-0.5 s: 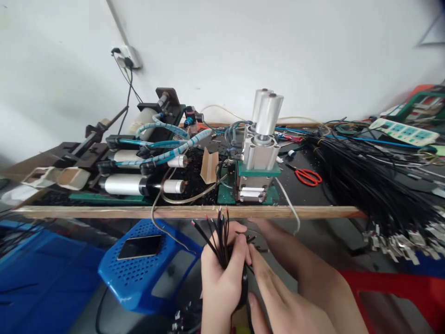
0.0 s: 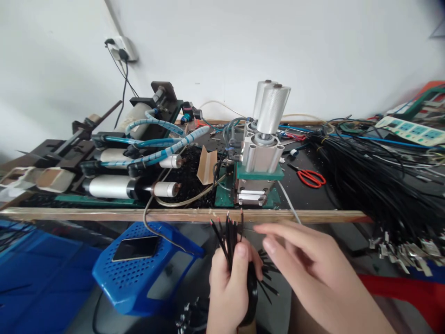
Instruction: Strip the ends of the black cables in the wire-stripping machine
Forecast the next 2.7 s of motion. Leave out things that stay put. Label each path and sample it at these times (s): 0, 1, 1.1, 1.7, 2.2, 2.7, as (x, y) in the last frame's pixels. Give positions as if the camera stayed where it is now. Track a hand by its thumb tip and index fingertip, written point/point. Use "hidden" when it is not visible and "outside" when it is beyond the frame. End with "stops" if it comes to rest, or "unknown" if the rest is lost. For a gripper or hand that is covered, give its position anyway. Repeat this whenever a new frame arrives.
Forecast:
bundle of black cables: (232, 258) (239, 243) (240, 242) (244, 235) stops
left hand: (240, 241)/(254, 263) (246, 223)/(266, 254) (247, 222)/(267, 252) (253, 215)/(269, 240) stops
right hand: (268, 240)/(256, 236) (264, 217)/(254, 215) (267, 218)/(253, 216) (266, 222)/(253, 212) (264, 218)/(254, 209) (264, 215)/(253, 209)

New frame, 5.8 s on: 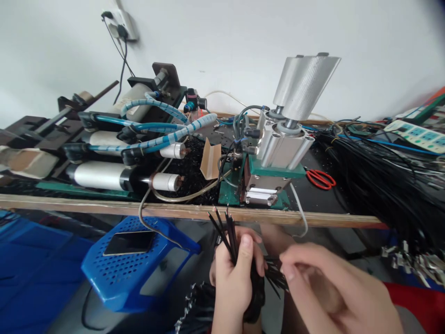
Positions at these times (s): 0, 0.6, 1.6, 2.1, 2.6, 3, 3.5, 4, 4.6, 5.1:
bundle of black cables: (235, 260) (239, 254) (244, 242) (247, 242) (249, 238) (248, 233) (249, 233) (250, 234) (244, 251) (247, 247)
left hand: (247, 230)/(258, 243) (262, 234)/(264, 253) (258, 218)/(273, 259) (261, 220)/(275, 255) (263, 213)/(274, 252) (260, 209)/(272, 247) (263, 208)/(273, 247) (263, 206)/(275, 243) (260, 225)/(270, 266) (261, 221)/(269, 257)
right hand: (282, 259)/(277, 267) (243, 227)/(251, 246) (271, 227)/(254, 223) unknown

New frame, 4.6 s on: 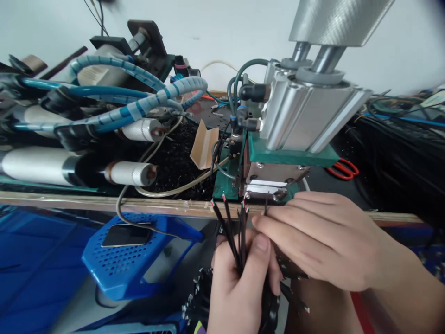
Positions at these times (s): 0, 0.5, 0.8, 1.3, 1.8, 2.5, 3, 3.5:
bundle of black cables: (241, 266) (246, 258) (252, 255) (255, 252) (254, 246) (253, 244) (250, 247) (236, 291)
left hand: (263, 230)/(276, 283) (266, 223)/(274, 269) (267, 222)/(279, 263) (272, 217)/(285, 254) (267, 213)/(281, 257) (267, 212)/(280, 255) (265, 213)/(278, 256) (263, 258)/(273, 297)
right hand: (279, 231)/(260, 227) (283, 233)/(260, 226) (286, 224)/(263, 219) (288, 225)/(262, 217) (285, 221)/(259, 209) (285, 219)/(256, 208) unknown

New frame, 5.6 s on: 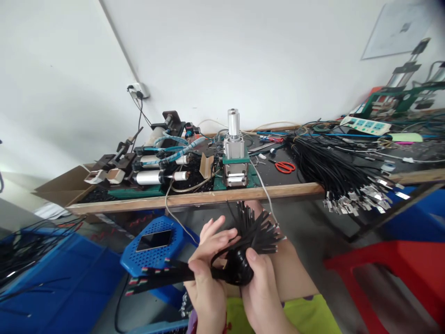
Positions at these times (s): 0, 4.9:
bundle of black cables: (233, 264) (166, 288)
left hand: (194, 260)/(229, 242) (165, 299)/(175, 300)
right hand: (233, 248)/(228, 234) (176, 260)/(174, 278)

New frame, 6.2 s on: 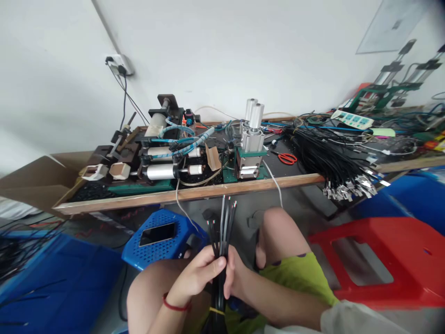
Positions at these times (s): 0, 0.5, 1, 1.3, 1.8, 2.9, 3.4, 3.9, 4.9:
bundle of black cables: (220, 264) (223, 238) (236, 206) (235, 201) (238, 196) (236, 193) (238, 193) (238, 192) (234, 195)
left hand: (226, 255)/(232, 272) (226, 233)/(234, 240) (237, 200)/(242, 216) (238, 194)/(239, 209) (243, 192)/(241, 206) (236, 191)/(243, 204) (238, 192)/(246, 205) (239, 190)/(247, 202) (235, 192)/(238, 209)

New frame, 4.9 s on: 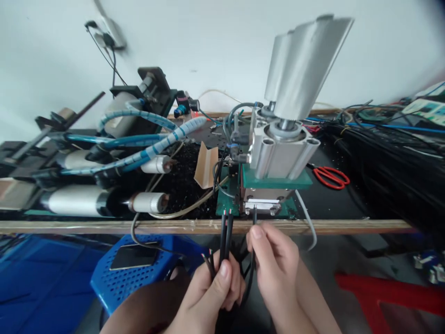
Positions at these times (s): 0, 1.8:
left hand: (228, 258)/(230, 296) (225, 274)/(226, 299)

